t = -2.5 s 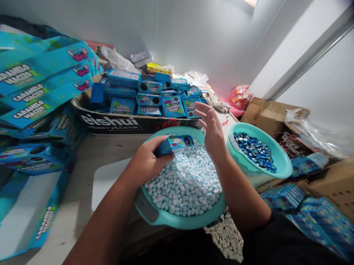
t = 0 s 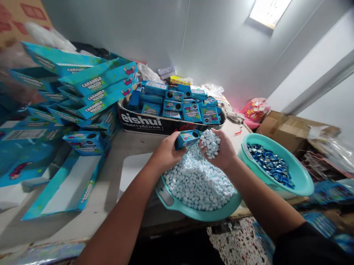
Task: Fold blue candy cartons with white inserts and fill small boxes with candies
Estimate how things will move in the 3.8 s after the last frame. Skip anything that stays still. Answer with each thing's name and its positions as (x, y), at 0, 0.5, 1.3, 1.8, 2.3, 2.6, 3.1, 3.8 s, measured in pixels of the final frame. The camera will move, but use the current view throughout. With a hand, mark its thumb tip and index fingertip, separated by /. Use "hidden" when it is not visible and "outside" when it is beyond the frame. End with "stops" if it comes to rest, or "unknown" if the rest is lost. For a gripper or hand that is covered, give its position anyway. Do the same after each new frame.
small blue candy box: (188, 139) (189, 141) (193, 149) (193, 149) (193, 149) (191, 149) (187, 146) (188, 143)
handful of white and pale blue candies: (210, 144) (214, 127) (216, 130) (213, 133) (212, 133) (205, 135) hidden hidden
left hand: (187, 149)/(187, 138) (187, 150)/(189, 138) (188, 157)/(193, 141) (188, 157)/(193, 141) (189, 156)/(193, 141) (189, 156)/(194, 142) (190, 152)/(191, 142) (191, 151)/(188, 145)
right hand: (210, 130)/(208, 133) (217, 116)/(213, 118) (222, 119)/(218, 122) (222, 121)/(217, 123) (221, 122)/(216, 125) (216, 124)/(211, 127) (193, 137)/(189, 136) (198, 145)/(198, 146)

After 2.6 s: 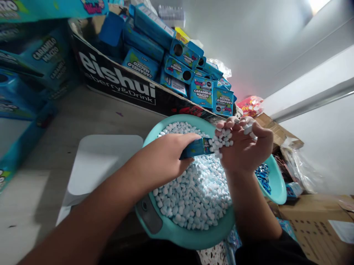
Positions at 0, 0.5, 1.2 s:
small blue candy box: (197, 148) (192, 142) (194, 138)
left hand: (193, 157)/(202, 139) (196, 152)/(198, 138) (197, 151)/(191, 139)
right hand: (253, 125)/(243, 128) (212, 136)/(205, 133) (212, 147)/(211, 148)

